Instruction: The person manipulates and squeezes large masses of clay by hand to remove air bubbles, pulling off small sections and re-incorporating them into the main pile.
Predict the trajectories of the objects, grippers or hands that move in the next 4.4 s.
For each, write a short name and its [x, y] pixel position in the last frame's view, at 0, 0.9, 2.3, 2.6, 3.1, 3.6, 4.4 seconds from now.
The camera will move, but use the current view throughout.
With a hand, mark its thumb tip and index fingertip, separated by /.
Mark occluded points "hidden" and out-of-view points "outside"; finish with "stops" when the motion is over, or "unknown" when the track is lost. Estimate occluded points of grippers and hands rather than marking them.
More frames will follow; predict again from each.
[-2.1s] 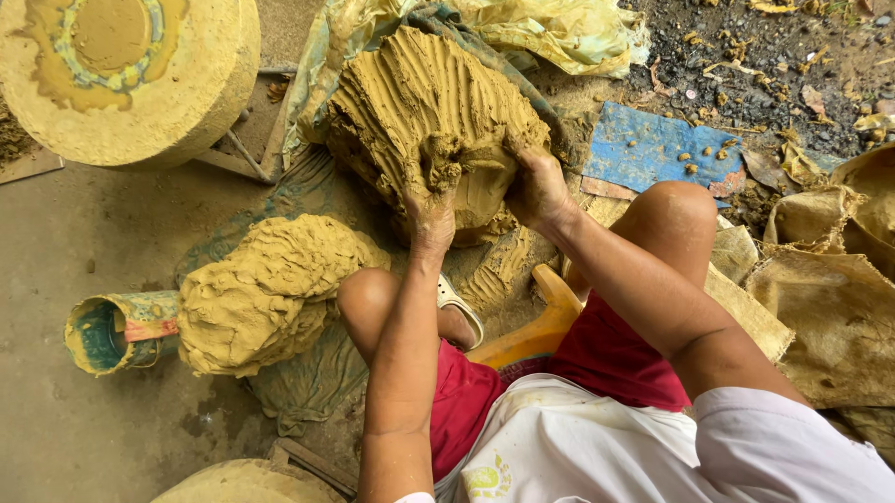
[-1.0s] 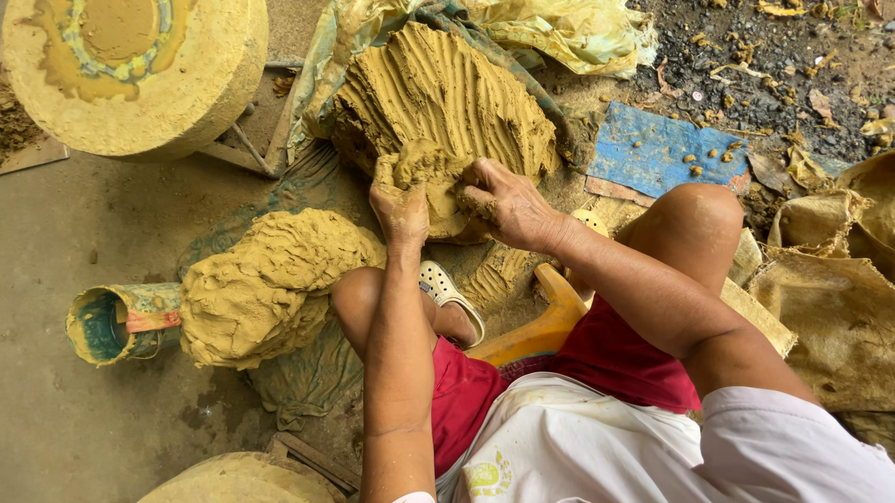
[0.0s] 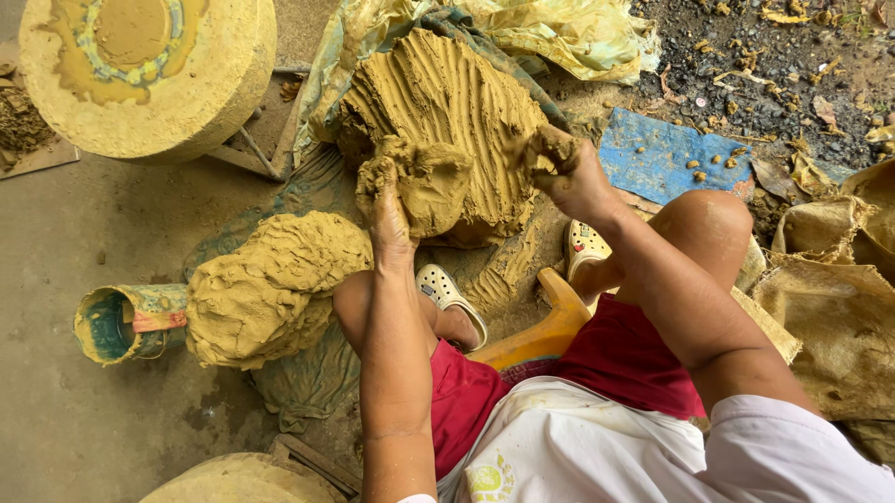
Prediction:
first lump of ochre clay: [424, 184] [478, 157] [468, 164] [463, 181] [483, 194] [484, 173] [466, 199]
left hand: [388, 175]/[392, 152] [432, 190]/[432, 144] [463, 173]/[445, 148] [441, 186]/[432, 171] [450, 192]/[443, 154] [492, 209]/[457, 162] [453, 202]/[434, 177]
right hand: [525, 173]/[519, 165] [485, 178]/[504, 131] [487, 180]/[483, 147] [484, 189]/[509, 136] [507, 183]/[527, 157] [516, 163]/[514, 146] [493, 223]/[484, 155]

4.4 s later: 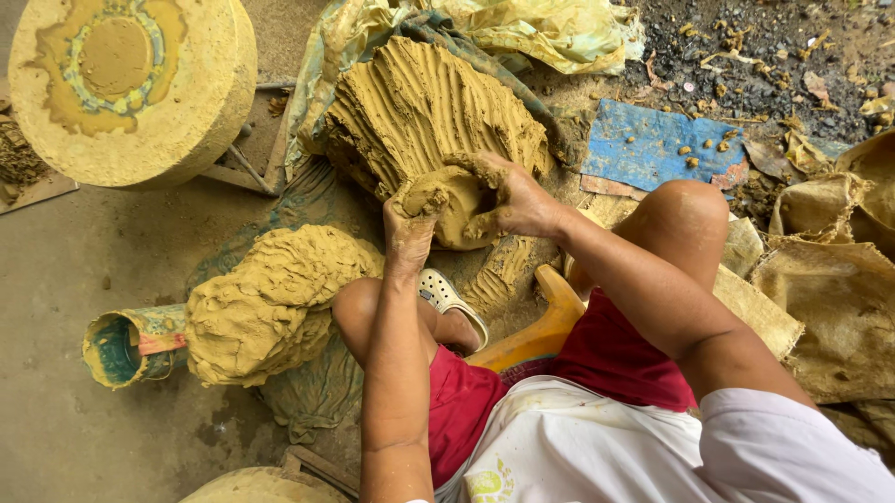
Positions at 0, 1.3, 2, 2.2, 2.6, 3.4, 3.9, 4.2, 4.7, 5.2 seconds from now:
first lump of ochre clay: [450, 203] [449, 201] [435, 212] [427, 202] [439, 213] [452, 198] [457, 178] [450, 186] [462, 181] [457, 180]
left hand: [437, 207]/[417, 183] [424, 190]/[393, 188] [428, 201]/[413, 182] [413, 199]/[408, 172] [420, 206]/[422, 185] [405, 196]/[409, 185] [458, 205]/[425, 152] [439, 203]/[431, 179] [460, 210]/[441, 170] [438, 205]/[445, 183]
right hand: [478, 225]/[465, 158] [468, 203]/[449, 180] [465, 226]/[447, 205] [495, 202]/[496, 200] [555, 149]/[544, 145] [475, 194]/[474, 142] [484, 166]/[467, 127] [475, 210]/[494, 175] [486, 165]/[504, 148] [467, 172]/[468, 154]

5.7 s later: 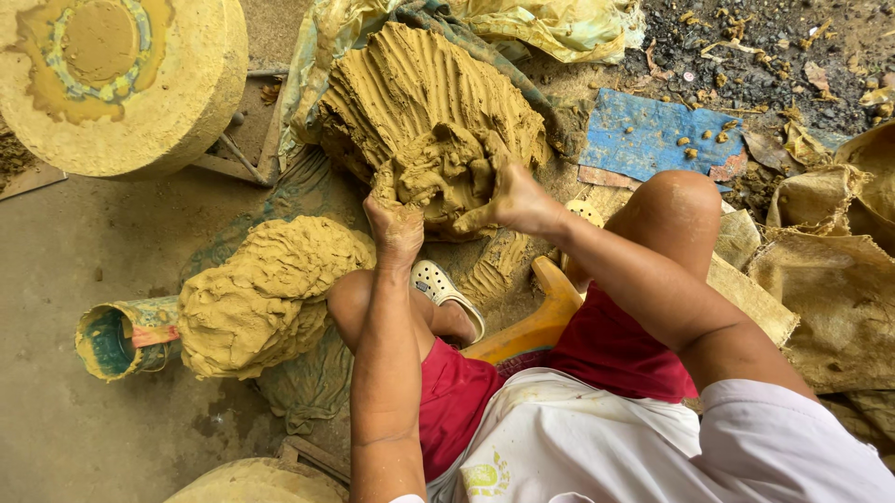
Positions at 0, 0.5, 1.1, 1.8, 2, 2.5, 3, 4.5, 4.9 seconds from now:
first lump of ochre clay: [442, 176] [455, 168] [437, 176] [445, 181] [451, 186] [444, 159] [449, 192] [519, 130] [426, 193]
left hand: [426, 191]/[416, 168] [413, 208]/[413, 179] [377, 177]/[406, 140] [428, 182]/[404, 162] [421, 178]/[420, 173] [427, 182]/[410, 153] [434, 202]/[423, 175] [445, 166]/[383, 134] [222, 321]/[189, 316]
right hand: [465, 221]/[462, 179] [481, 160]/[499, 132] [449, 240]/[433, 213] [457, 181]/[450, 153] [451, 171]/[445, 169] [457, 193]/[477, 129] [458, 215]/[492, 155] [520, 115]/[523, 98] [586, 29]/outside

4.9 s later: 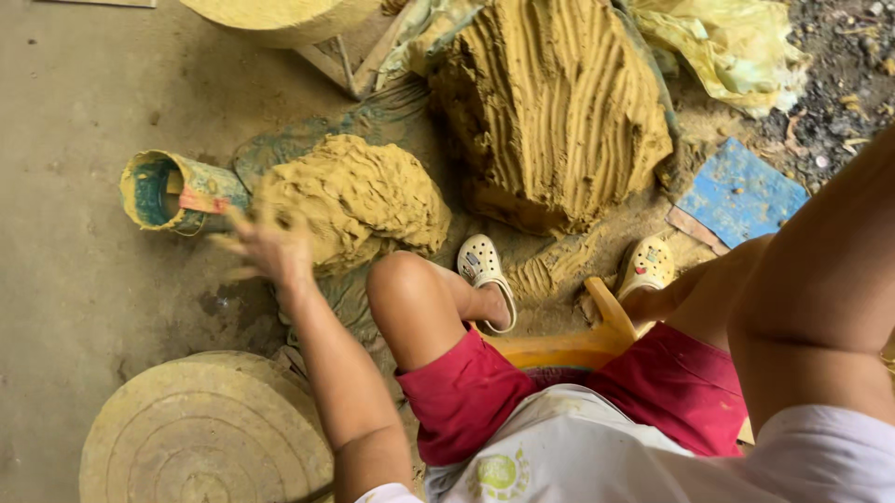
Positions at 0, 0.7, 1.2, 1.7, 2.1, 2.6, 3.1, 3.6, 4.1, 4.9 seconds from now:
first lump of ochre clay: [529, 160] [388, 187] [376, 183] stops
left hand: [297, 202]/[265, 183] [327, 221]/[279, 198] [318, 209]/[270, 202] [316, 216]/[271, 206] [305, 215]/[271, 210] [298, 218]/[269, 202] [301, 220]/[274, 204] [312, 204]/[266, 200] [313, 196]/[264, 198] [310, 205]/[263, 199]
right hand: [812, 61]/[866, 36] [427, 211]/[416, 199] [595, 214]/[598, 178] [585, 186]/[569, 156] [571, 197]/[553, 171] [570, 196]/[557, 167] [577, 206]/[568, 183] [572, 210]/[559, 183] [577, 219]/[557, 189] [630, 188]/[640, 142]

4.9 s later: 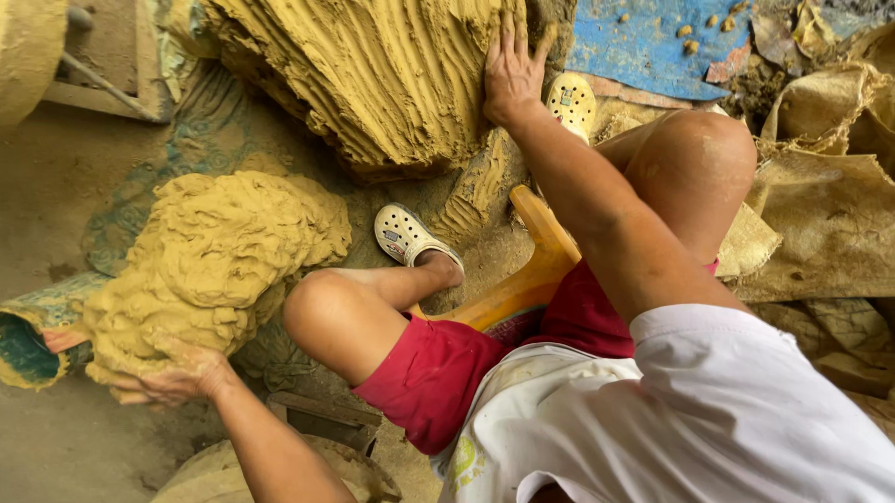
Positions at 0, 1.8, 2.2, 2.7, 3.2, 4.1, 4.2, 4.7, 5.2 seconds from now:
second lump of ochre clay: hidden hidden [529, 44] [484, 102] [418, 179] [394, 167] [401, 158] [414, 165] [411, 167]
left hand: [160, 331]/[102, 357] [174, 354]/[119, 375] [146, 361]/[84, 397] [164, 339]/[105, 347] [435, 232]/[386, 174] [294, 170]/[308, 136] [308, 189]/[296, 141] [380, 221]/[325, 152] [322, 231]/[280, 147]
right hand: [509, 87]/[496, 19] [512, 22]/[511, 4] [514, 56]/[566, 45] [484, 116]/[492, 71] [437, 142]/[431, 103] [442, 242]/[414, 84] [447, 208]/[420, 84] [458, 141]/[457, 67] [455, 187]/[428, 71]

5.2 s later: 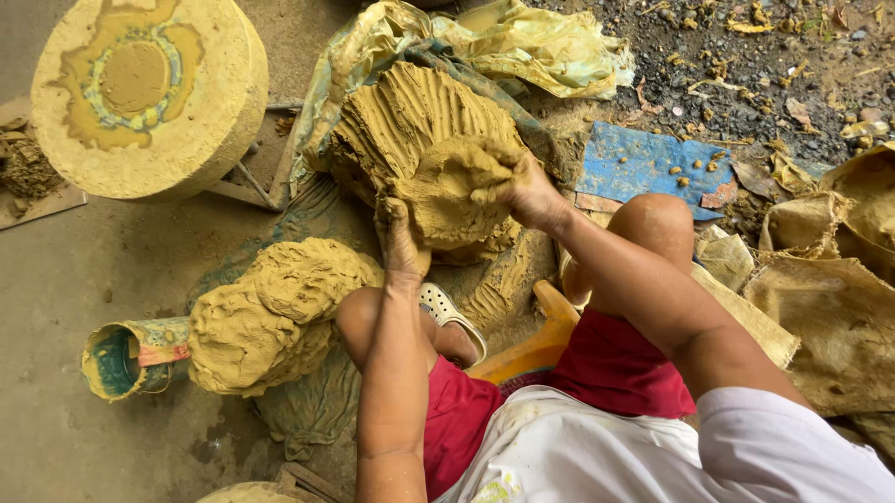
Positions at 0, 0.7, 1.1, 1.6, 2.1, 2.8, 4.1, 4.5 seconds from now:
second lump of ochre clay: [450, 191] [462, 212] [435, 199] [442, 202] [423, 196] [453, 204] [436, 205] [455, 197]
left hand: [392, 213]/[381, 182] [426, 210]/[422, 198] [423, 205]/[403, 192] [431, 203]/[417, 190] [371, 200]/[377, 179] [400, 204]/[399, 186] [386, 201]/[395, 181] [442, 224]/[385, 164]
right hand: [472, 197]/[466, 145] [474, 203]/[470, 162] [462, 189]/[474, 174] [454, 216]/[463, 199] [517, 226]/[505, 216] [471, 226]/[502, 146] [446, 241]/[456, 146] [481, 171]/[479, 148]

